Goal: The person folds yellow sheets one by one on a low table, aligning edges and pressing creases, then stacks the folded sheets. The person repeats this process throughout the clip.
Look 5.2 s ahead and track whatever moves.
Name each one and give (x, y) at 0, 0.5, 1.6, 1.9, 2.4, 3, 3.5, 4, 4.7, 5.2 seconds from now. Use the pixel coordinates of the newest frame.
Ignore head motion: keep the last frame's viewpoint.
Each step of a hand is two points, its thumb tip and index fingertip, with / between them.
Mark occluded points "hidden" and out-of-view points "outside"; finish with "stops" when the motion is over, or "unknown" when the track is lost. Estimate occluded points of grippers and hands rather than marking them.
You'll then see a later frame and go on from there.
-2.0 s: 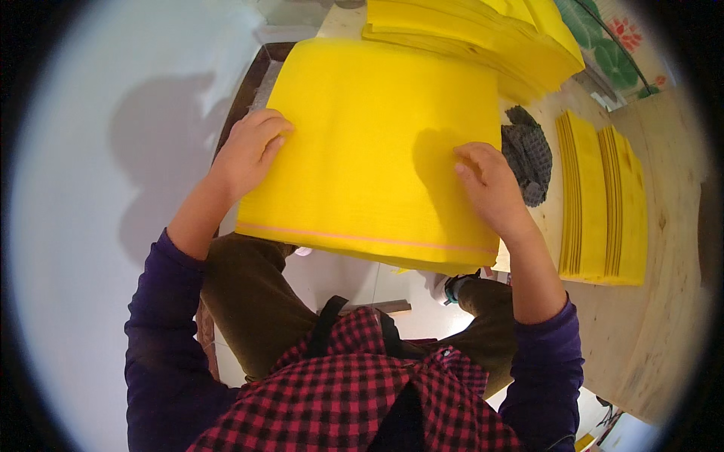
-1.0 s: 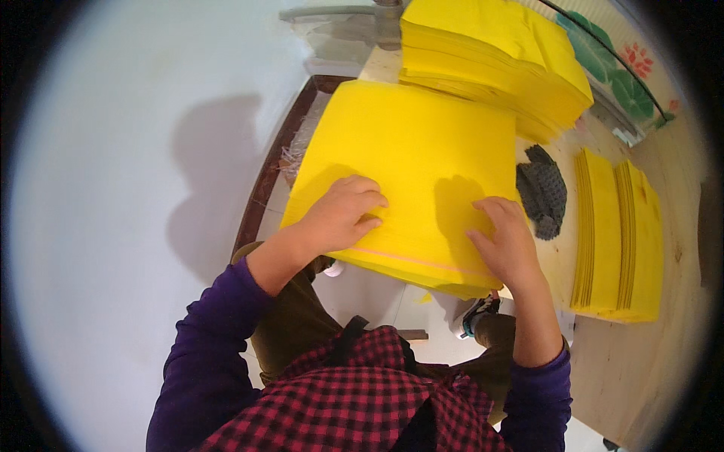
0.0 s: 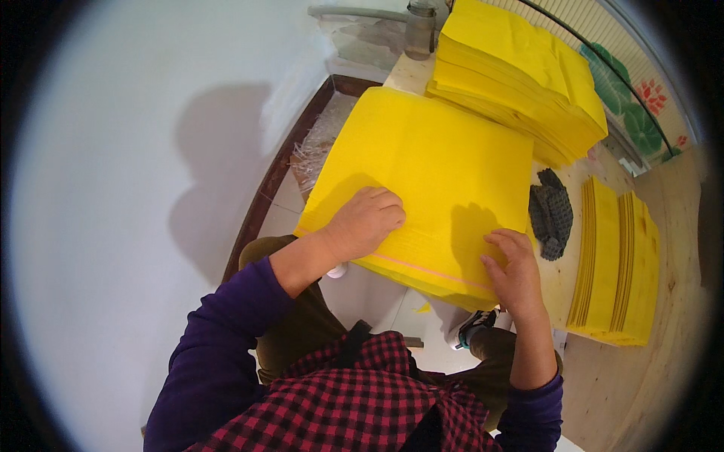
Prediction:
left hand: (394, 226)/(397, 222) (391, 230)/(396, 226) (483, 288)/(495, 258) (478, 286)/(492, 257) (484, 281)/(492, 260) (488, 275)/(492, 257) (476, 255)/(481, 246) (477, 251)/(476, 242) stops
right hand: (488, 261)/(492, 240) (489, 262)/(492, 244) (524, 292)/(524, 285) (519, 293)/(519, 288) (518, 293)/(519, 287) (504, 269)/(509, 261) (555, 253)/(554, 251) (547, 236)/(552, 238) (536, 255)/(539, 254) (496, 281)/(499, 269)

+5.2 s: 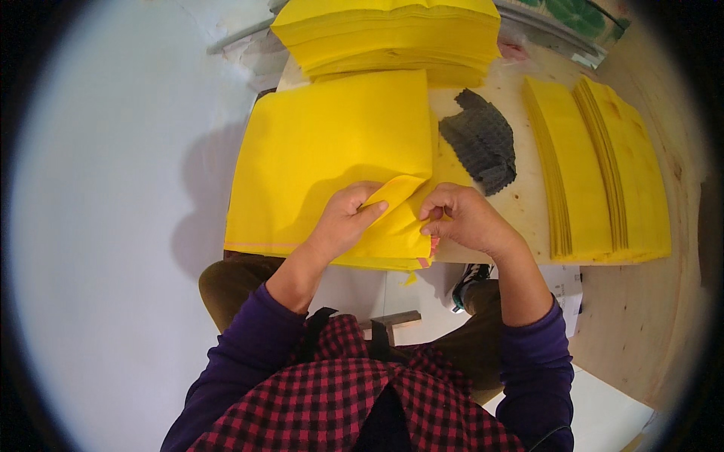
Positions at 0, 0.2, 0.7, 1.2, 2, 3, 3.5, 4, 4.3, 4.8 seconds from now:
left hand: (388, 205)/(388, 193) (388, 207)/(388, 194) (392, 244)/(399, 193) (372, 212)/(381, 198) (375, 210)/(385, 194) (374, 229)/(384, 185) (375, 225)/(387, 202) (321, 232)/(327, 201) (242, 224)/(246, 207) (234, 201)/(236, 194)
right hand: (427, 231)/(427, 217) (428, 222)/(429, 214) (417, 205)/(421, 202) (434, 205)/(436, 197) (427, 233)/(426, 220) (415, 209)/(419, 202) (412, 226)/(407, 158) (418, 203)/(405, 194) (418, 195)/(411, 186) (428, 178)/(423, 174)

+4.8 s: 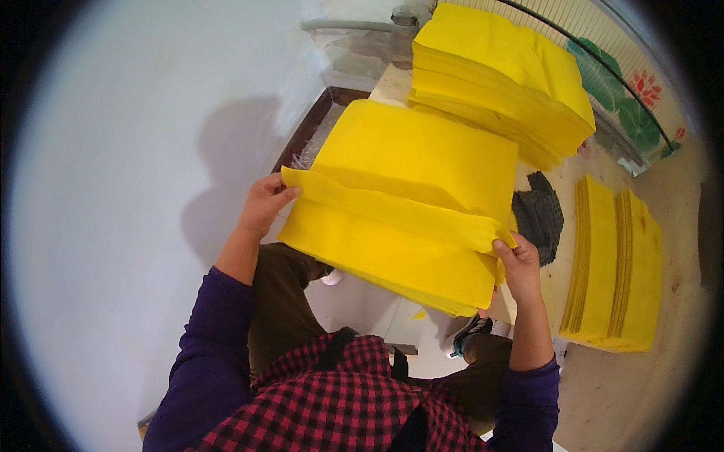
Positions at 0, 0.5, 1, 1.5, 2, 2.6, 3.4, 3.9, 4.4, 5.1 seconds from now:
thin bunch of yellow sheets with pink stripe: (405, 190) (406, 181) (408, 180) (403, 184) (400, 185) (409, 178) (413, 178) (410, 175) (409, 176) (405, 181)
left hand: (298, 190)/(301, 184) (303, 179)/(307, 183) (310, 178)/(315, 179) (316, 195)/(321, 182) (318, 194)/(321, 182) (313, 188)/(316, 177) (311, 188)/(313, 180) (310, 187)/(313, 180) (309, 181)/(311, 179) (298, 173)/(305, 178)
right hand: (495, 241)/(490, 234) (508, 229)/(502, 224) (508, 230)/(504, 225) (506, 229)/(498, 234) (486, 235)/(485, 231) (538, 244)/(536, 248) (547, 236)/(550, 238) (488, 244)/(497, 219) (476, 254)/(483, 228) (462, 287)/(465, 279)

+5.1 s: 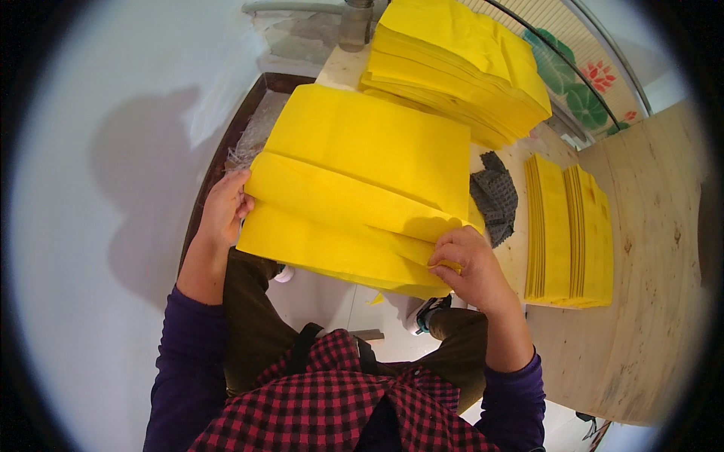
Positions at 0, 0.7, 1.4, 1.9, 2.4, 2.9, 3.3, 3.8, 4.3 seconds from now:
left hand: (245, 169)/(253, 175) (247, 171)/(258, 170) (254, 199)/(256, 183) (248, 179)/(250, 166) (258, 192)/(258, 168) (253, 200)/(254, 180) (255, 167)/(261, 165) (266, 155)/(272, 158) (268, 151)/(270, 152)
right hand: (436, 271)/(439, 263) (448, 251)/(458, 219) (454, 236)/(455, 229) (463, 223)/(461, 216) (457, 225)/(455, 219) (452, 240)/(452, 232) (456, 213)/(457, 208) (457, 199)/(461, 187) (457, 193)/(463, 180)

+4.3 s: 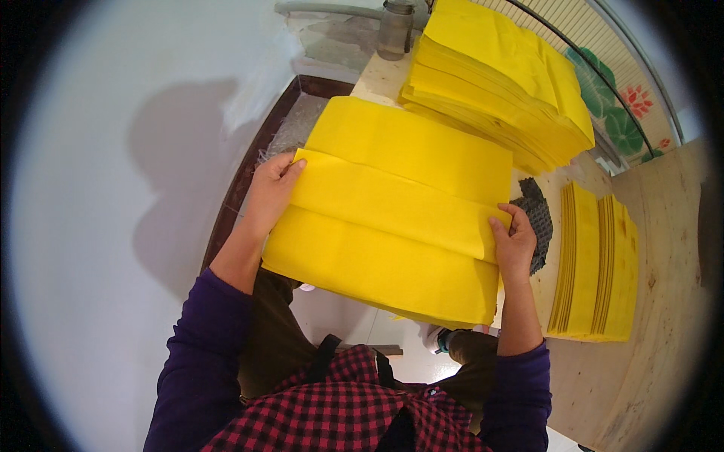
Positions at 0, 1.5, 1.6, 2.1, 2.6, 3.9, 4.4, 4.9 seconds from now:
left hand: (300, 164)/(302, 164) (313, 168)/(309, 160) (312, 167)/(310, 158) (424, 223)/(424, 188) (346, 192)/(321, 158) (291, 200)/(299, 196) (279, 174)/(292, 174) (321, 130)/(326, 130)
right hand: (493, 221)/(500, 207) (415, 217)/(454, 191) unknown

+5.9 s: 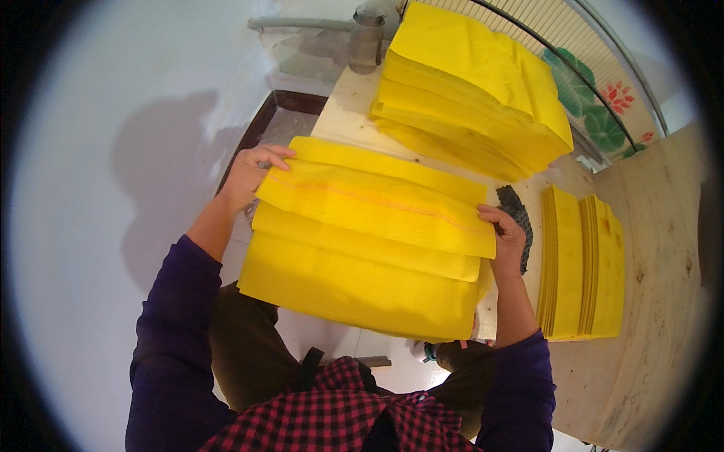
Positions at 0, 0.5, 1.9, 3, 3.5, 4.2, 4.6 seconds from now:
left hand: (284, 176)/(286, 169) (272, 172)/(282, 166) (350, 211)/(364, 176) (352, 216)/(361, 182) (347, 205)/(331, 165) (389, 194)/(370, 161) (361, 195)/(341, 158)
right hand: (480, 221)/(481, 212) (479, 225)/(479, 221) (501, 217)/(490, 204) (346, 220)/(380, 183) (427, 220)/(465, 203) (401, 204)/(430, 177) (407, 218)/(441, 193)

